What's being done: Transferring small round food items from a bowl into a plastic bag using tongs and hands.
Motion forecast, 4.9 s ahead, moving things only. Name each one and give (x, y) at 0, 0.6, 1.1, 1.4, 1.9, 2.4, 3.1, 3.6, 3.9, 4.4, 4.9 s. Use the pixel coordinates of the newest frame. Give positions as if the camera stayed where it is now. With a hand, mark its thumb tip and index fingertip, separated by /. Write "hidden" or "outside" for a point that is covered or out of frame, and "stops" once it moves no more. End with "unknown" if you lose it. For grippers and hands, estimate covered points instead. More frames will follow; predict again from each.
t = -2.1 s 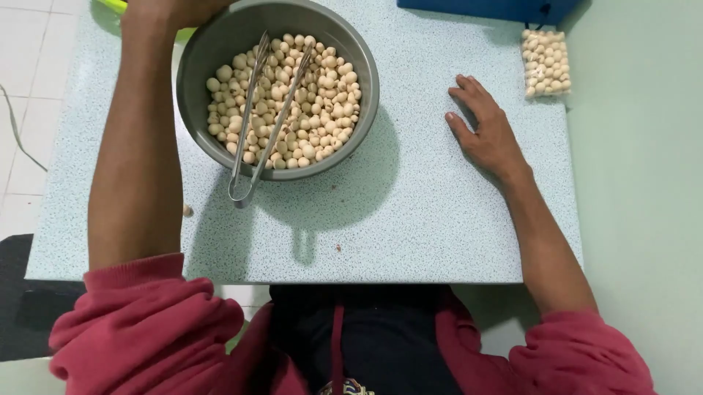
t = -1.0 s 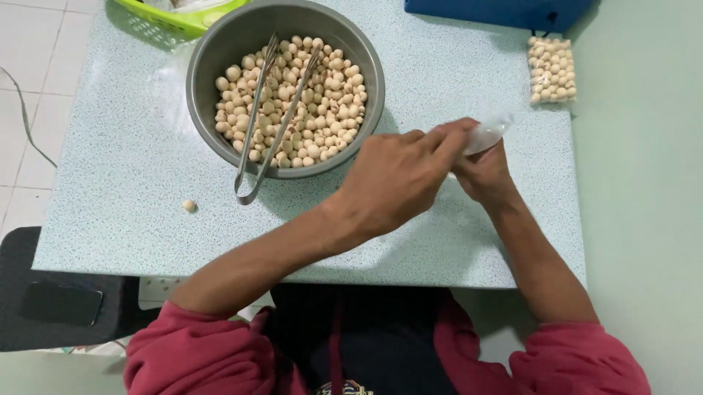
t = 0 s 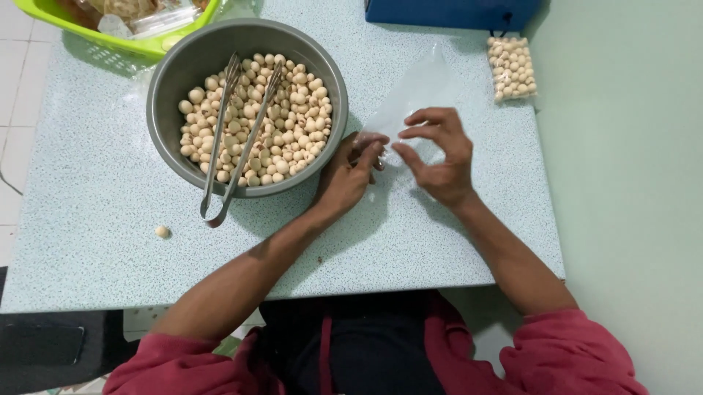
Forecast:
clear plastic bag: (404, 101) (381, 131) (399, 127) (392, 132) (396, 132) (391, 127) (381, 127) (377, 125) (377, 125) (377, 122) (376, 131)
left hand: (383, 148)/(388, 149) (389, 149)/(382, 164) (380, 141)/(382, 156) (390, 158)/(385, 158) (388, 151)/(387, 147) (387, 158)/(387, 148) (386, 161)/(385, 145) (376, 146)/(382, 136) (393, 157)/(384, 136) (386, 150)/(390, 143) (383, 148)/(379, 143)
right hand: (397, 140)/(405, 128) (381, 155)/(386, 139) (396, 150)/(396, 150) (372, 176)/(385, 147) (405, 141)/(403, 137) (402, 143)/(408, 144) (402, 146)/(405, 154) (396, 146)/(398, 131) (402, 139)/(408, 131) (385, 150)/(395, 145) (393, 142)/(396, 138)

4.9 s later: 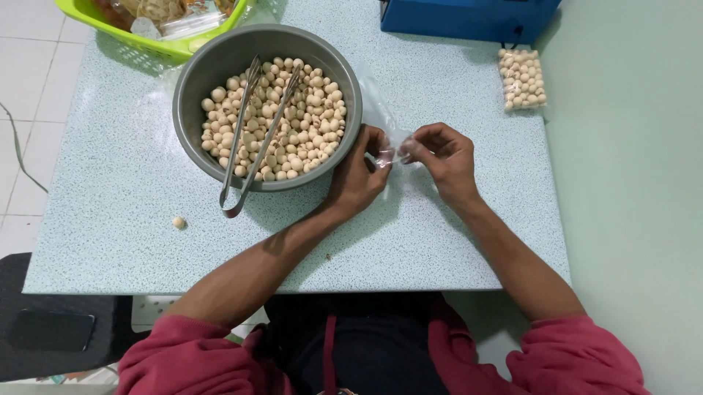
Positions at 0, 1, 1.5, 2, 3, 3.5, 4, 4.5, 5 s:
clear plastic bag: (389, 134) (402, 146) (406, 158) (402, 147) (401, 150) (401, 151) (405, 156) (411, 148) (410, 160)
left hand: (394, 151)/(391, 146) (394, 145)/(396, 165) (410, 162)/(398, 178) (395, 141)/(397, 159) (411, 166)/(401, 142) (394, 165)/(403, 145) (389, 161)/(401, 141) (402, 163)/(408, 141) (395, 150)/(402, 157)
right hand: (405, 145)/(408, 142) (419, 145)/(413, 154) (420, 149)/(421, 166) (418, 143)/(414, 153) (413, 149)/(415, 144) (421, 143)/(421, 138) (421, 150)/(408, 149) (435, 152)/(412, 138) (387, 198)/(410, 122)

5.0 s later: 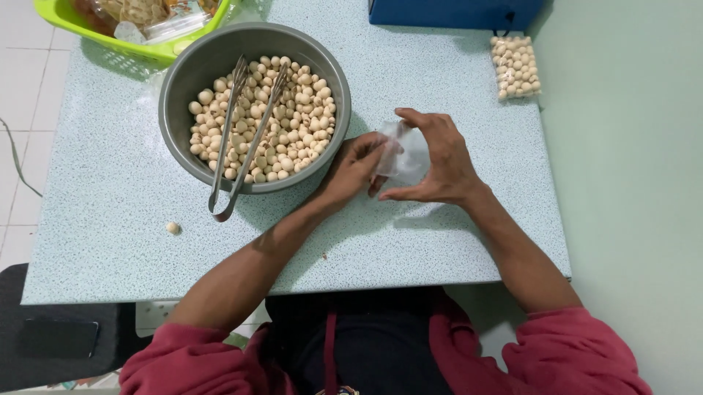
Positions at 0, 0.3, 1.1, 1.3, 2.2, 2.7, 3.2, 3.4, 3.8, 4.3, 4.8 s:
clear plastic bag: (402, 156) (399, 153) (410, 163) (410, 166) (409, 164) (397, 168) (404, 157) (403, 146) (379, 123) (374, 129) (368, 151)
metal tongs: (244, 137) (244, 137) (244, 137) (244, 137) (244, 137) (244, 137) (244, 137) (244, 137) (271, 127) (231, 35) (194, 47)
left hand: (387, 146)/(394, 153) (389, 146)/(389, 139) (400, 164)/(403, 153) (408, 172)/(412, 149) (402, 171)/(413, 152) (397, 177)/(396, 156) (237, 98)/(236, 84) (191, 141)/(203, 88) (251, 140)/(261, 114) (236, 48)/(214, 18) (199, 23)/(197, 41)
right hand: (381, 195)/(400, 117) (392, 172)/(400, 125) (403, 181)/(402, 140) (408, 194)/(399, 150) (382, 183)/(385, 127) (387, 171)/(375, 144) (381, 171)/(388, 137) (379, 163)/(385, 128) (359, 143)/(366, 105) (355, 150)/(360, 114) (352, 170)/(351, 135)

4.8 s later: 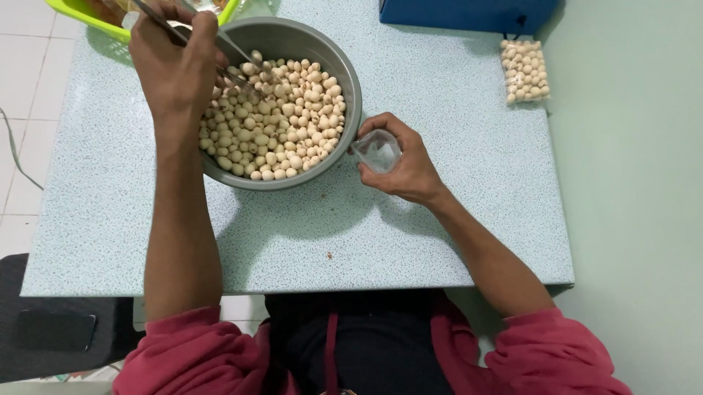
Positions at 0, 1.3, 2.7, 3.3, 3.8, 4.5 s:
metal tongs: (203, 38) (232, 57) (233, 63) (242, 64) (244, 61) (246, 59)
left hand: (210, 14)/(207, 32) (246, 47)/(219, 28) (239, 35)/(226, 50) (242, 38)/(233, 43) (239, 34)/(241, 48) (238, 25)/(238, 38)
right hand: (359, 169)/(360, 134) (346, 178)/(349, 144) (353, 166)/(359, 137) (350, 172)/(355, 138) (346, 169)/(354, 142) (359, 159)/(366, 131)

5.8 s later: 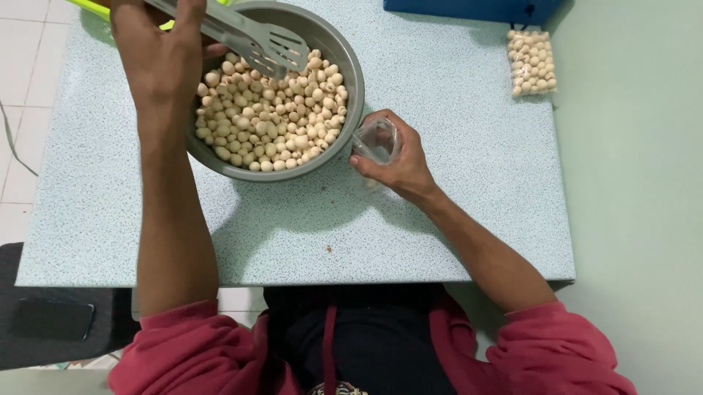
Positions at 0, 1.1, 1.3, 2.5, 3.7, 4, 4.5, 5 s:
metal tongs: (225, 24) (246, 48) (259, 48) (236, 43) (248, 46) (278, 54) (264, 36) (247, 51)
left hand: outside (238, 13)/(231, 34) (242, 8)/(222, 29) (231, 13)/(218, 22) (237, 16)/(244, 37) (270, 19)/(277, 41) (243, 4)/(237, 18) (243, 23)/(238, 28)

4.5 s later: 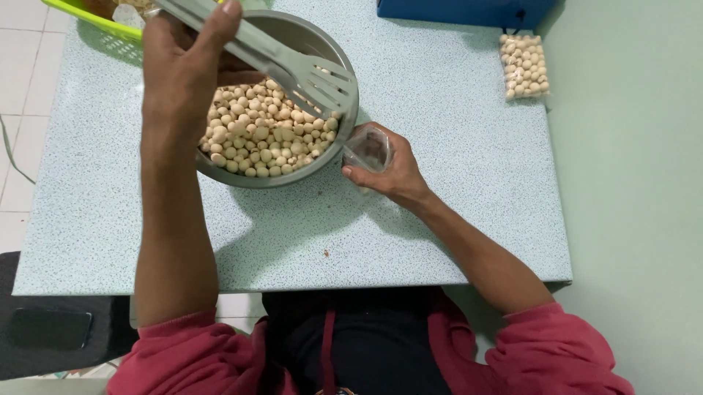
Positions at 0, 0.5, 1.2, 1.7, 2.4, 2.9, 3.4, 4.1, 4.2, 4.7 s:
clear plastic bag: (368, 151) (368, 153) (366, 154) (367, 155) (364, 154) (368, 148) (377, 164) (379, 152) (379, 151) (381, 141)
metal tongs: (258, 46) (242, 60) (242, 60) (276, 67) (285, 60) (413, 24) (457, 20) (496, 17) (496, 16) (497, 9)
left hand: (237, 16)/(232, 29) (238, 33)/(233, 39) (234, 29)/(244, 50) (267, 32)/(274, 56) (272, 26)/(264, 43) outside outside (382, 76)/(384, 79) (384, 76)/(385, 79) outside
right hand: (345, 173)/(347, 143) (346, 171)/(349, 139) (345, 175)/(346, 146) (344, 176)/(344, 142) (344, 175)/(343, 146) (344, 167)/(350, 145) (343, 159)/(354, 142) (345, 157)/(352, 138) stops

